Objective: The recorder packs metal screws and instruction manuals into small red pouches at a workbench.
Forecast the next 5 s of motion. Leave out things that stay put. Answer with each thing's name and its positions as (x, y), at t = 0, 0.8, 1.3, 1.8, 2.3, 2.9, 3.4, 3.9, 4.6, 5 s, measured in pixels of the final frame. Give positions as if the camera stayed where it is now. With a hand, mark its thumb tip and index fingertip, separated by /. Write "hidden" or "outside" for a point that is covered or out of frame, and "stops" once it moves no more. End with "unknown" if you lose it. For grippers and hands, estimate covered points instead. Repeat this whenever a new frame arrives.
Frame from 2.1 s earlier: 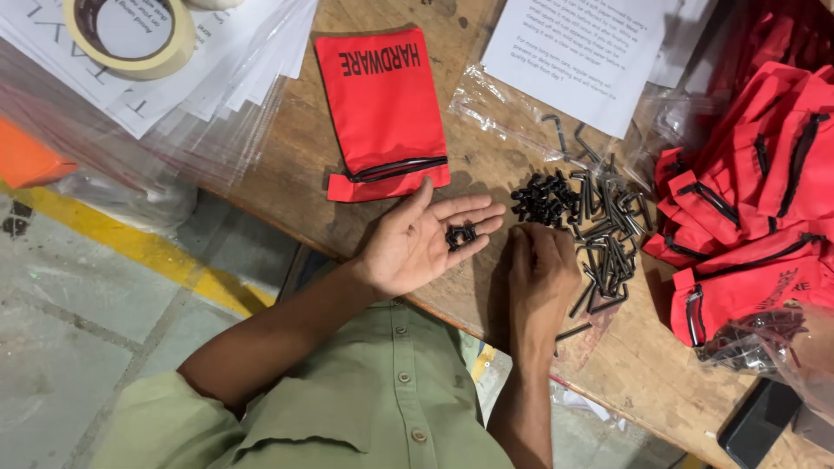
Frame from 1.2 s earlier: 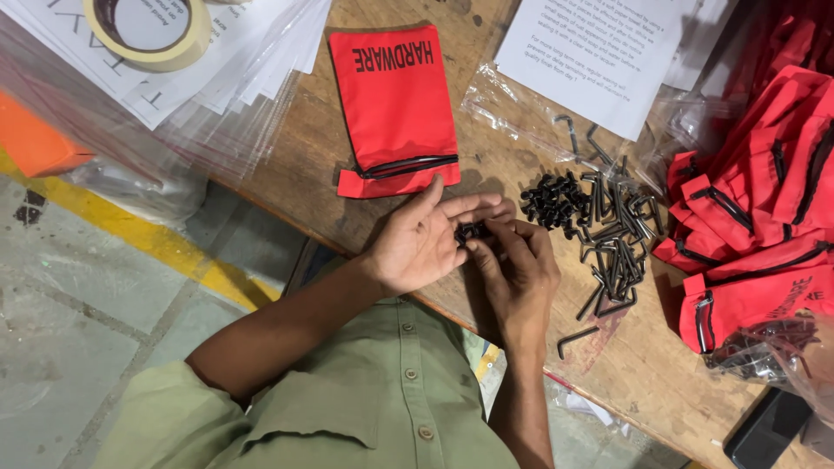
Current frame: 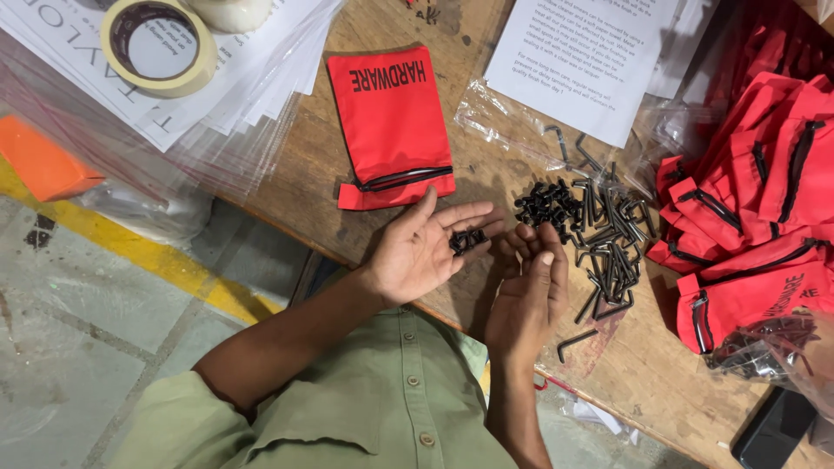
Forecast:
handful of small black screws: (467, 240) (460, 231) (454, 194) hidden hidden hidden hidden hidden hidden hidden
red HARDWARE zip pouch: (390, 126) (398, 128) (417, 146) (440, 142) (382, 124) (383, 128) (383, 127) (382, 134) (449, 54) outside
left hand: (429, 188)/(490, 207) (409, 188)/(402, 137) (439, 194)/(439, 184) (421, 156)/(423, 138) (362, 189)/(354, 176) (356, 205)/(353, 189) (375, 202)/(362, 190) (376, 214)/(367, 193) (389, 234)/(373, 181) (392, 236)/(384, 192)
right hand: (552, 258)/(543, 226) (502, 207)/(455, 195) (514, 160)/(448, 164) (505, 129)/(430, 122) (446, 200)/(433, 178) (372, 204)/(374, 192) (373, 214)/(376, 197) (404, 194)/(397, 181) (469, 60)/outside outside

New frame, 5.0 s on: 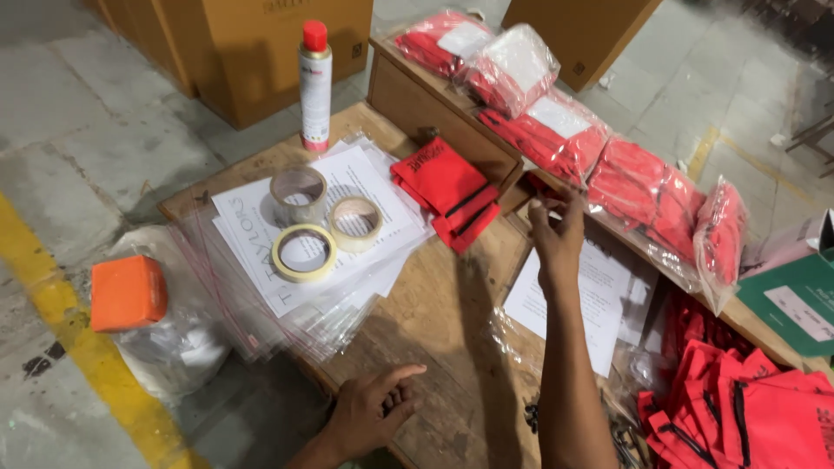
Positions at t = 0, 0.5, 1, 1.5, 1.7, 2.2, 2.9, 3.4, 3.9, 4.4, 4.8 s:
white Swoon instruction sheet: (580, 300) (580, 300) (580, 300) (580, 300) (580, 300) (580, 300) (580, 300) (580, 300) (571, 278) (561, 318) (508, 383)
left hand: (419, 405)/(422, 367) (427, 400)/(429, 382) (417, 393)/(418, 378) (425, 396)/(426, 383) (428, 393)/(427, 382) (430, 388)/(432, 376) (430, 387)/(430, 378) (430, 387)/(430, 378) (429, 388)/(430, 378) (427, 391)/(427, 379) (397, 344)/(412, 331)

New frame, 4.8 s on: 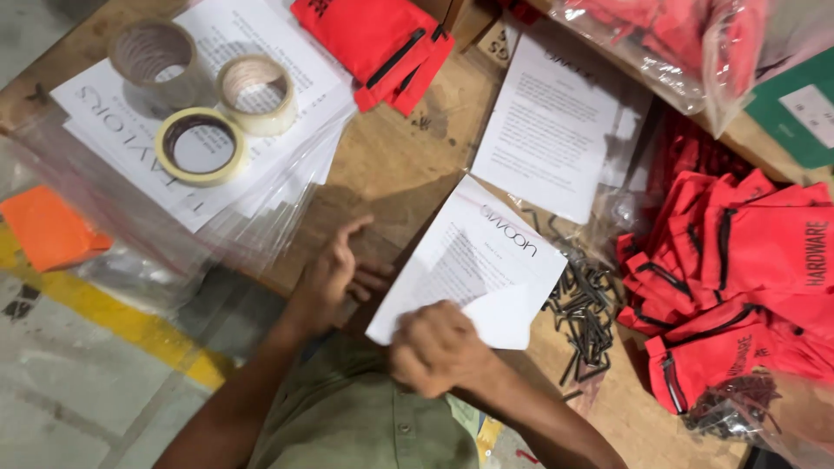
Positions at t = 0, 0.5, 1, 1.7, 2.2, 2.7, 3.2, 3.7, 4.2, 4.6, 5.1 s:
white Swoon instruction sheet: (472, 271) (399, 263) (389, 278) (409, 252) (408, 269) (443, 265) (392, 269) stops
left hand: (348, 244)/(368, 223) (373, 223)/(342, 162) (346, 238)/(333, 182) (383, 338)/(399, 324) (367, 286)/(367, 258) (375, 300)/(375, 269) (342, 270)/(329, 232) (335, 271)/(336, 235) (341, 272)/(350, 249) (341, 274)/(353, 248) (389, 276)/(384, 236)
right hand: (402, 343)/(408, 335) (378, 398)/(373, 379) (435, 291)/(452, 252) (481, 260)/(480, 242) (482, 272)/(487, 264) (482, 308)/(495, 288) (421, 337)/(388, 305) (415, 348)/(381, 315) (409, 347)/(374, 315) (408, 348)/(377, 314) (392, 318)/(403, 271)

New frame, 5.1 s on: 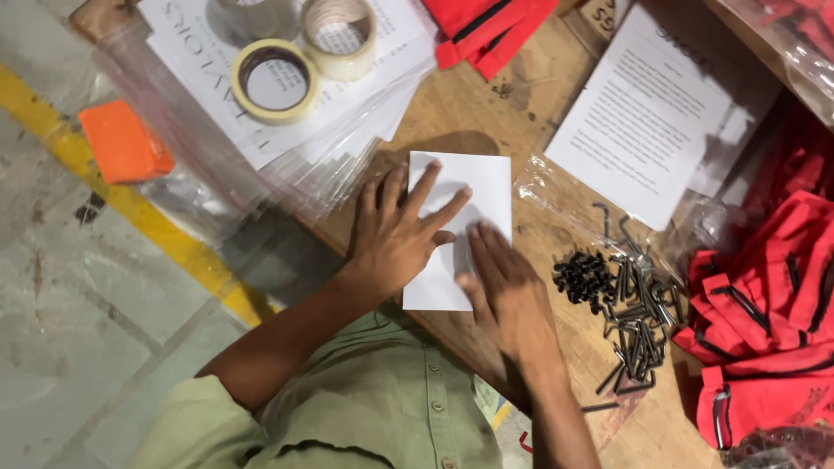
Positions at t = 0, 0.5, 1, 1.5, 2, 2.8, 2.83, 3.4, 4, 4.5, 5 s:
white Swoon instruction sheet: (457, 232) (460, 235) (466, 232) (514, 163) (456, 209) (463, 202) (463, 203) (468, 205) (460, 206) (448, 213) (461, 230)
left hand: (455, 238)/(458, 194) (450, 242)/(469, 205) (452, 237)/(469, 201) (449, 223)/(449, 183) (443, 287)/(445, 263) (443, 267)/(450, 255) (443, 268)/(453, 256) (469, 262)/(462, 259) (464, 250)/(447, 241) (455, 230)/(443, 216) (450, 223)/(443, 212)
right hand: (454, 282)/(471, 236) (479, 230)/(503, 194) (520, 321)/(522, 303) (540, 180)/(527, 180) (494, 247)/(508, 208) (473, 260)/(457, 222) (472, 259)/(457, 222) (531, 263)/(555, 230) (498, 282)/(515, 249) (479, 192)/(482, 143) (490, 240)/(527, 204)

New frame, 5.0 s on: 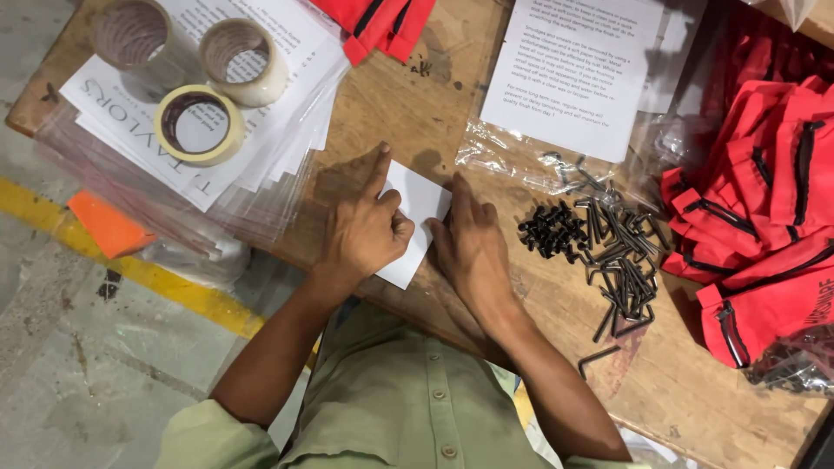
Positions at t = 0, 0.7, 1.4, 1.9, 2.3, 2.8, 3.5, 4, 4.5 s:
white Swoon instruction sheet: (408, 221) (398, 224) (410, 210) (352, 184) (450, 233) (470, 223) (450, 246) (458, 239) (455, 246)
red HARDWARE zip pouch: (808, 163) (808, 163) outside (420, 166) (351, 166) (366, 174) (382, 160) (395, 155) (392, 154)
left hand: (398, 218)/(390, 210) (401, 209)/(386, 212) (386, 207)/(379, 186) (295, 191)/(289, 179) (408, 215)/(400, 180) (408, 216)/(403, 212) (426, 187)/(426, 176) (431, 200)/(436, 181) (423, 207)/(450, 185)
right hand: (435, 223)/(459, 177) (417, 201)/(443, 174) (818, 150)/outside (448, 212)/(443, 185) (467, 245)/(471, 209) (480, 257)/(480, 229) (446, 263)/(437, 249) (453, 252)/(444, 232) (443, 256)/(441, 231)

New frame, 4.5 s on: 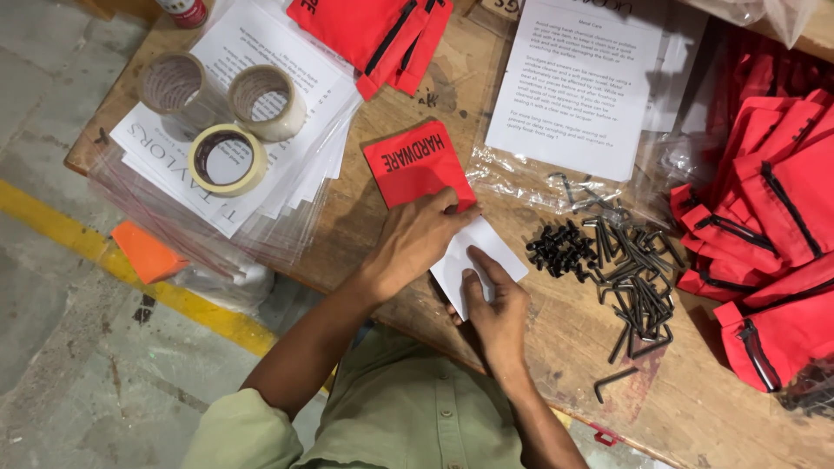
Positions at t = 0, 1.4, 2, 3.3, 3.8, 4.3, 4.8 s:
white Swoon instruction sheet: (477, 264) (488, 250) (491, 244) (471, 269) (475, 269) (480, 259) (475, 257)
red HARDWARE zip pouch: (418, 176) (422, 193) (428, 195) (405, 225) (419, 215) (437, 234) (426, 224)
left hand: (446, 227)/(474, 206) (458, 235)/(469, 215) (457, 251)/(464, 226) (457, 236)/(465, 218) (454, 257)/(466, 238) (470, 266)/(476, 246) (458, 266)/(474, 240)
right hand: (466, 274)/(464, 250) (470, 265)/(458, 255) (485, 265)/(511, 234) (477, 266)/(508, 222) (479, 283)/(505, 246) (473, 268)/(472, 259) (470, 268)/(475, 259)

